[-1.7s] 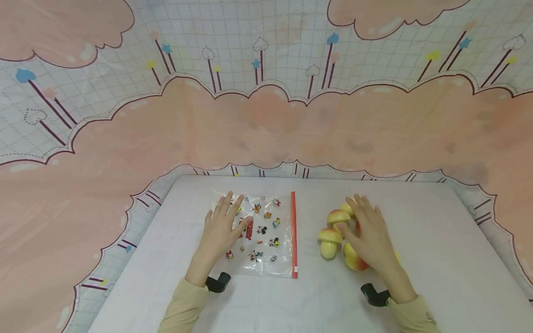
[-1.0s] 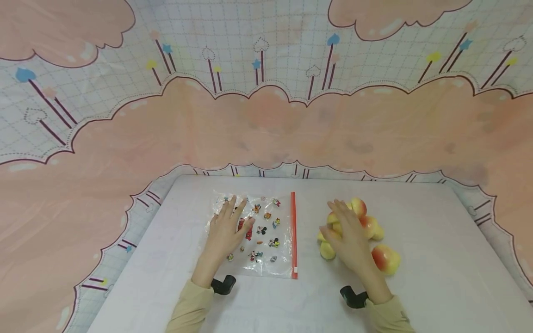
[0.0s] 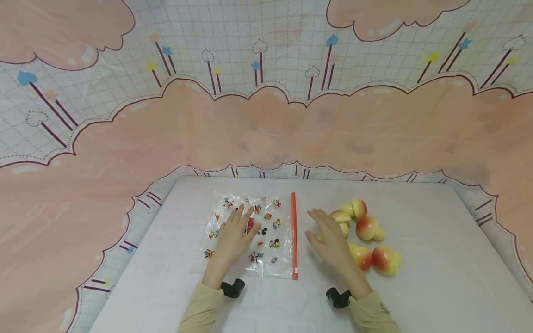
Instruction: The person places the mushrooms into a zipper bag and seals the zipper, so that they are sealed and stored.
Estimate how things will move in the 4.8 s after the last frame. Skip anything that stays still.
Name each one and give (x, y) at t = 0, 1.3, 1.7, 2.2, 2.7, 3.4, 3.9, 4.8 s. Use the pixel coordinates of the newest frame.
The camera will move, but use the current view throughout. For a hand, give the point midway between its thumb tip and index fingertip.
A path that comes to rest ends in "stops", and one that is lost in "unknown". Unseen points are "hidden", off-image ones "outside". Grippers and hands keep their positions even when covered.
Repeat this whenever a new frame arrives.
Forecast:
left hand: (251, 215) (269, 223) (270, 228) (270, 233) (270, 234) (268, 236) (266, 237) (265, 231)
right hand: (301, 221) (293, 226) (292, 227) (291, 230) stops

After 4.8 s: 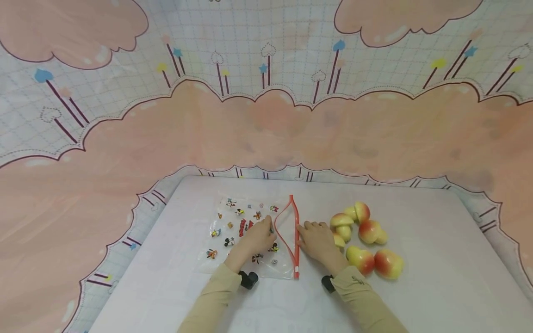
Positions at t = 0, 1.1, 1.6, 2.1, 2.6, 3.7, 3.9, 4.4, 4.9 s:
left hand: (268, 232) (271, 226) (269, 222) (269, 223) (268, 223) (265, 218) (268, 217) stops

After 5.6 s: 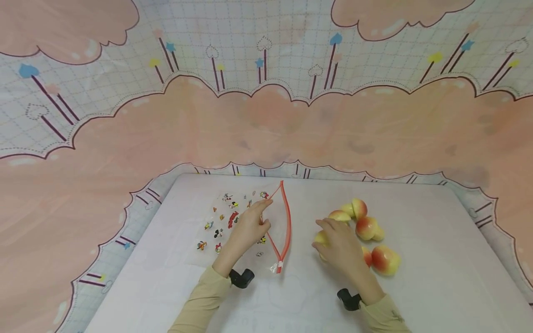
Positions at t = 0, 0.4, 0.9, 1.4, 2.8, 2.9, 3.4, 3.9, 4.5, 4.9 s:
yellow toy mushroom with reddish cap: (323, 242) (323, 242) (325, 243) (326, 242) (326, 239) (326, 239) (325, 235) (323, 230) (322, 224) (316, 221)
right hand: (309, 232) (314, 234) (315, 236) (317, 234) (318, 233) (317, 232) (316, 229) (315, 225) (313, 220) (307, 216)

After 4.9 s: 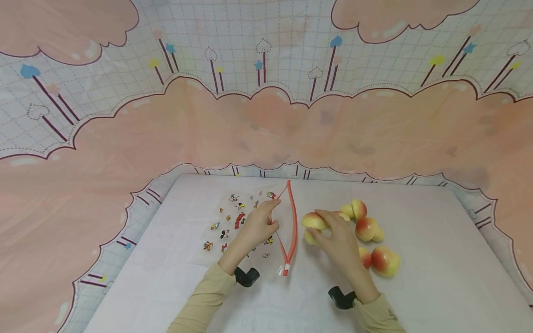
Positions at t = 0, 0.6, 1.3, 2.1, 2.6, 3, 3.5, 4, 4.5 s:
yellow toy mushroom with reddish cap: (314, 227) (302, 225) (294, 225) (291, 227) (290, 226) (288, 225) (275, 225) (271, 224) (269, 222)
left hand: (273, 211) (273, 210) (274, 210) (274, 210) (275, 209) (275, 208) (274, 204) (270, 202) (268, 198)
right hand: (306, 219) (295, 217) (289, 219) (286, 222) (285, 222) (283, 223) (286, 223) (288, 220) (303, 221)

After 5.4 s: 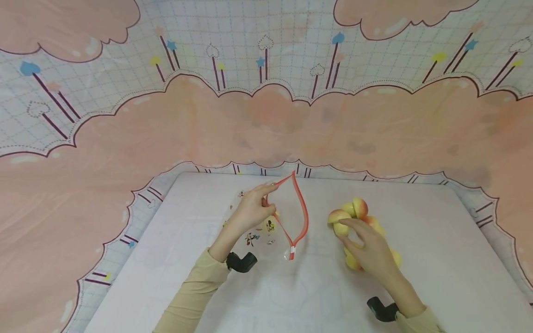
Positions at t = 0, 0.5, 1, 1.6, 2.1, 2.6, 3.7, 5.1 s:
yellow toy mushroom with reddish cap: (353, 259) (353, 259) (353, 259) (353, 259) (356, 255) (357, 256) (357, 255) (348, 245)
right hand: (334, 230) (344, 237) (352, 246) (352, 253) (350, 255) (349, 258) (352, 257) (345, 246)

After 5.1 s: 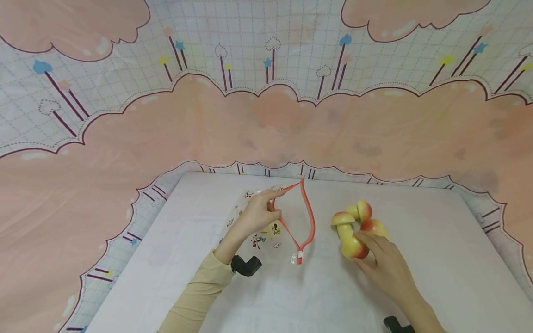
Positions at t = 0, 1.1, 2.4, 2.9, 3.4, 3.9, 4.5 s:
yellow toy mushroom with reddish cap: (354, 245) (337, 227) (308, 214) (299, 220) (296, 224) (263, 233) (245, 240)
right hand: (349, 247) (331, 231) (301, 216) (293, 222) (289, 225) (288, 225) (294, 226)

